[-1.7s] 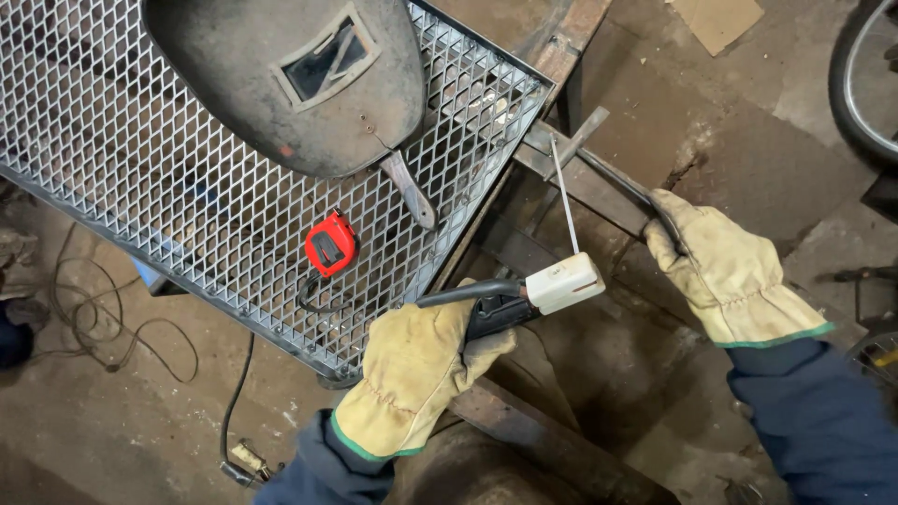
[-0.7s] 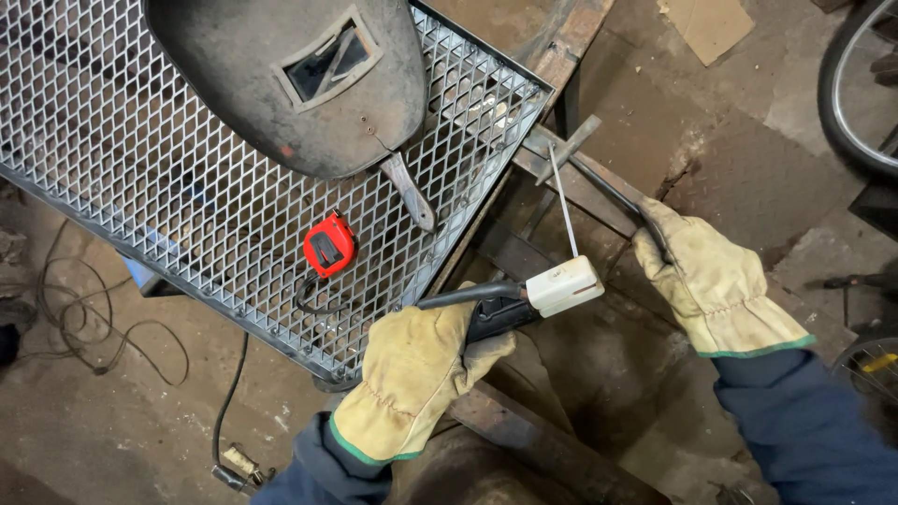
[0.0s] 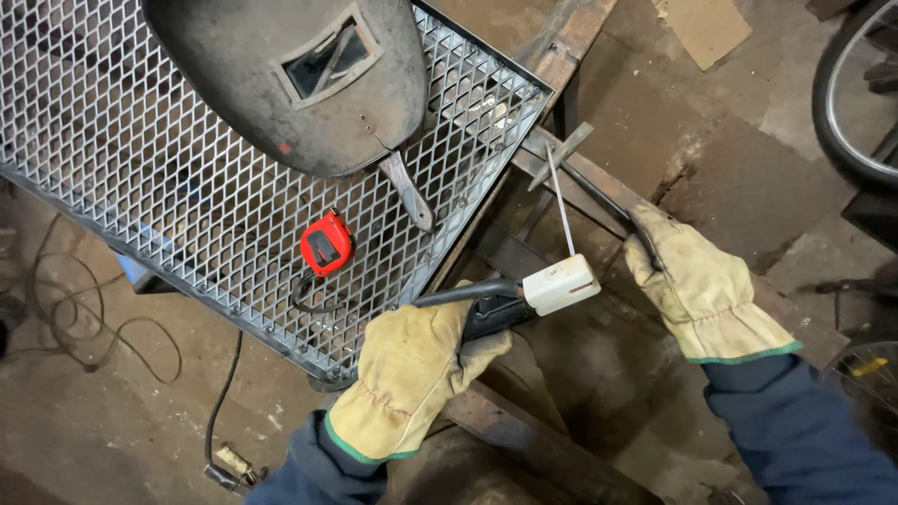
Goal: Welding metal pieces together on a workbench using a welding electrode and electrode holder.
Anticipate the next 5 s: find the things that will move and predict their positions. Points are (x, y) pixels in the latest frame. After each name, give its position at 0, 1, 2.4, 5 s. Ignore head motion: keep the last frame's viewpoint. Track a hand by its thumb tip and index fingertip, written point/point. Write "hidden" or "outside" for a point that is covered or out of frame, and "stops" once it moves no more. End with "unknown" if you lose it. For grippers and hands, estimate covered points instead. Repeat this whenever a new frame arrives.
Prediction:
electrode holder with welding rod: (529, 296) (450, 292) (460, 293) hidden
chipping hammer with spring handle: (605, 199) (646, 168) (646, 169) (635, 193)
left hand: (505, 346)/(492, 296) (447, 337)/(418, 302) (454, 332)/(432, 289) unknown
right hand: (632, 247)/(637, 207) (659, 218)/(669, 182) (659, 222)/(673, 181) (677, 231)/(667, 239)

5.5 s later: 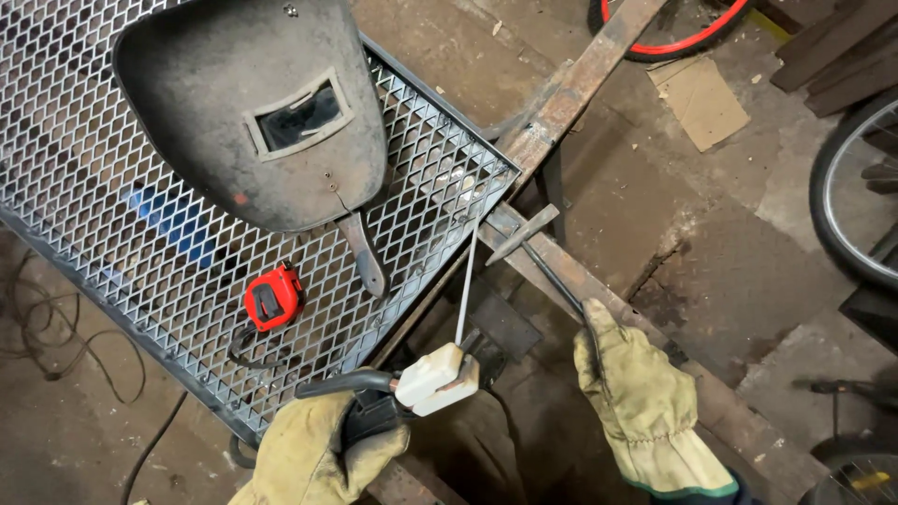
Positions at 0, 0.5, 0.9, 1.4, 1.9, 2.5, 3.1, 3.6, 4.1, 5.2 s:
electrode holder with welding rod: hidden (451, 403) (460, 383) (457, 374) (459, 371) (457, 369) (457, 368) (460, 368) (463, 379) hidden
right hand: (588, 335)/(594, 333) (580, 354)/(589, 307) (582, 350)/(589, 302) (582, 351)/(586, 301) (579, 342)/(586, 310) (584, 370)/(589, 360) (582, 368)/(585, 373) (589, 317)/(589, 349) (595, 313)/(590, 368) (586, 344)/(593, 293)

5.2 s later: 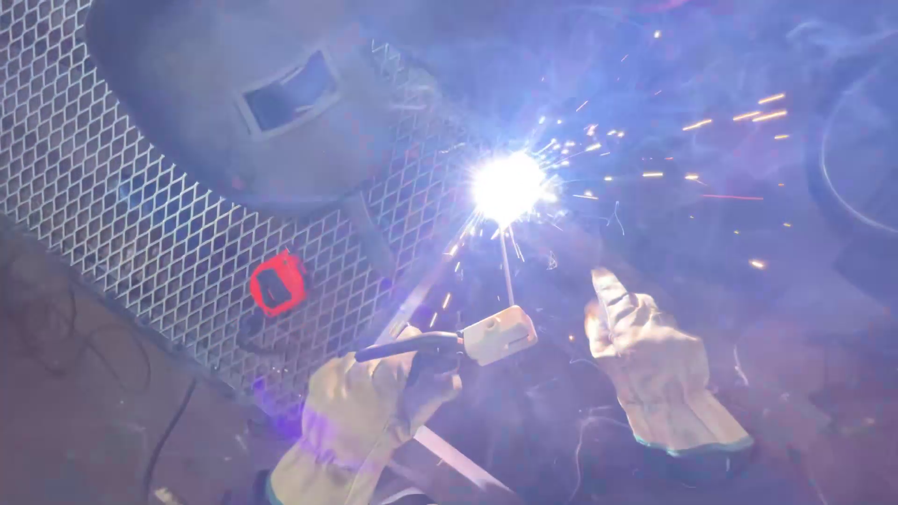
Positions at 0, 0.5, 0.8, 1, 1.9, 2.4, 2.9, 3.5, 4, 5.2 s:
electrode holder with welding rod: hidden hidden hidden (466, 343) (470, 365) (471, 369) outside outside outside (382, 450)
chipping hammer with spring handle: hidden hidden hidden hidden (572, 266) (568, 263) (376, 360) (200, 291) stops
handheld welding shield: (250, 98) (250, 98) (250, 98) (250, 98) (250, 98) (250, 98) (250, 98) (250, 98) (393, 114) (640, 323)
right hand: (592, 320)/(596, 269) (602, 342)/(605, 304) (622, 357)/(624, 318) (625, 360)/(627, 320) (601, 329)/(600, 277) (599, 304)/(606, 296) (448, 380)/(437, 343) (411, 208)/(414, 187) (464, 148)/(486, 146) (586, 411)/(577, 413)

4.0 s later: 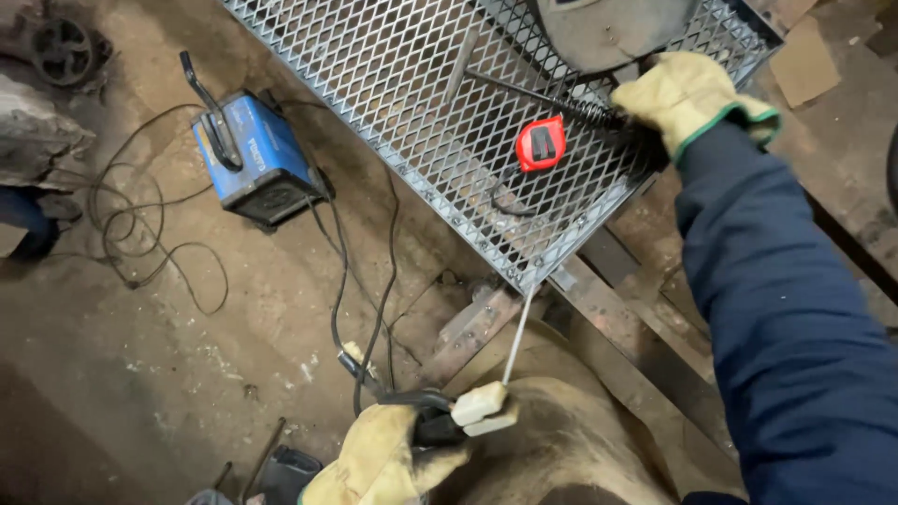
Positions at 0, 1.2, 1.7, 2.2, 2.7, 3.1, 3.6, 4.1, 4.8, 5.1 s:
electrode holder with welding rod: (457, 418) (546, 345) (535, 334) (531, 327) (528, 326) (525, 325) (522, 324) (528, 319) hidden hidden
handheld welding shield: (613, 25) outside (882, 240) (808, 238) (669, 255) (709, 265) (785, 233) (836, 232) (707, 236) (723, 239)
left hand: (447, 437)/(446, 405) (543, 375)/(508, 353) (532, 366)/(492, 349) (517, 348)/(508, 334) (515, 349)/(492, 326) (508, 343)/(487, 320) (512, 347)/(490, 318) (523, 349)/(492, 337) (512, 340)/(492, 326) (514, 342)/(493, 325)
right hand: (633, 90)/(655, 94) (722, 360)/(708, 361) (692, 367)/(681, 370) (664, 373)/(653, 376) (625, 400)/(614, 387) (639, 391)/(634, 393) (661, 370)/(637, 355) (686, 359)/(668, 363) (640, 372)/(636, 364) (647, 375)/(636, 359)

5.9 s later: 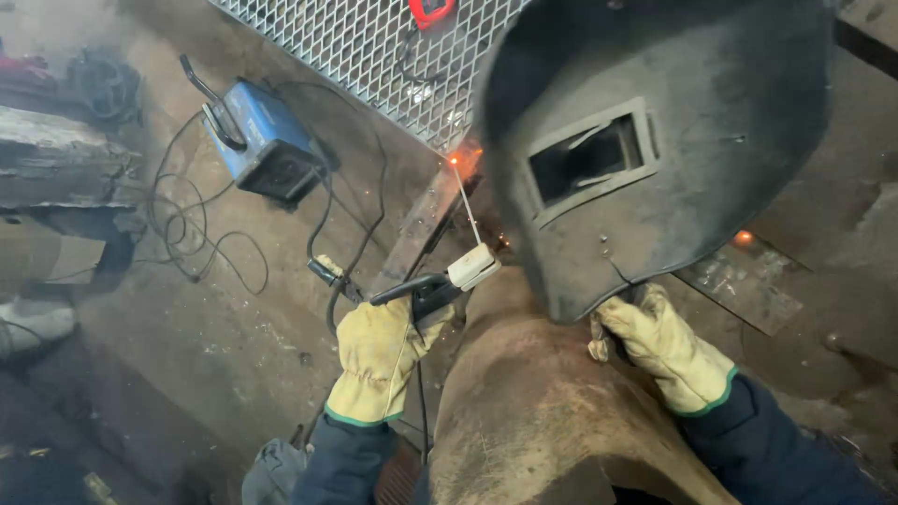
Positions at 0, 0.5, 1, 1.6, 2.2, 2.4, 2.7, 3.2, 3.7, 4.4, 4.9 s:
electrode holder with welding rod: (453, 281) (454, 284) (454, 288) (441, 292) (435, 294) (434, 294) (430, 292) (416, 313) (400, 337) (322, 387) (456, 436)
handheld welding shield: (638, 147) (555, 184) (695, 137) (605, 179) (546, 189) (630, 160) (671, 148) (519, 194) (757, 139) (766, 119) (731, 126)
left hand: (444, 311)/(429, 284) (439, 312)/(417, 278) (444, 309)/(426, 279) (442, 313)/(430, 282) (414, 303)/(416, 287) (400, 301)/(413, 290) (381, 297)/(401, 293) (408, 326)/(406, 304) (384, 352)/(371, 337) (317, 408)/(300, 389) (422, 469)/(408, 439)
right hand: (620, 302)/(599, 311) (565, 325)/(568, 332) (623, 283)/(614, 299) (586, 327)/(581, 330) (558, 333)/(554, 329) (583, 306)/(575, 323) (596, 301)/(589, 316) (541, 332)/(543, 328) (640, 295)/(629, 295) (697, 295)/(694, 313) (724, 270)/(707, 285)

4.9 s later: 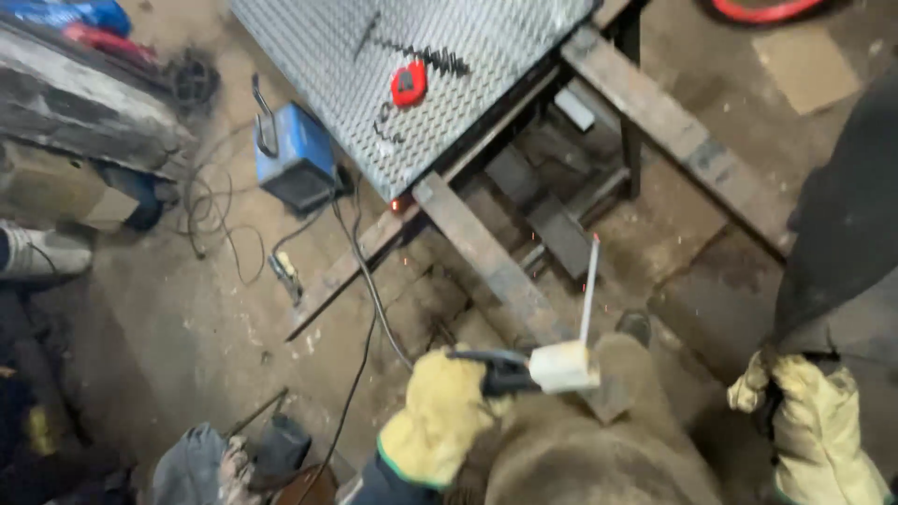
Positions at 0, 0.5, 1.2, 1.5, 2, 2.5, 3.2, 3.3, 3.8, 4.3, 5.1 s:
electrode holder with welding rod: (535, 372) (516, 368) (573, 311) (583, 319) (579, 325) (581, 317) (577, 318) (577, 316) (562, 319) (569, 322) (580, 328)
handheld welding shield: (849, 224) (862, 163) (846, 131) (746, 197) (828, 178) (840, 205) (836, 210) (833, 214) (734, 222) (675, 244) (775, 210)
left hand: (489, 390)/(489, 358) (515, 393)/(510, 361) (582, 346)/(562, 314) (594, 355)/(573, 317) (580, 356)/(554, 325) (567, 339)/(557, 312) (559, 336)/(555, 313) (561, 334)/(555, 310) (559, 332)/(536, 314) (557, 333)/(536, 317) (560, 338)/(538, 327)
right hand: (793, 354)/(770, 364) (771, 323)/(758, 338) (759, 309)/(739, 322) (757, 309)/(754, 327) (758, 327)/(732, 325) (755, 341)/(724, 334) (750, 345)/(722, 344) (755, 351)/(721, 348) (728, 388)/(714, 382) (676, 394)/(663, 394) (720, 374)/(693, 367)

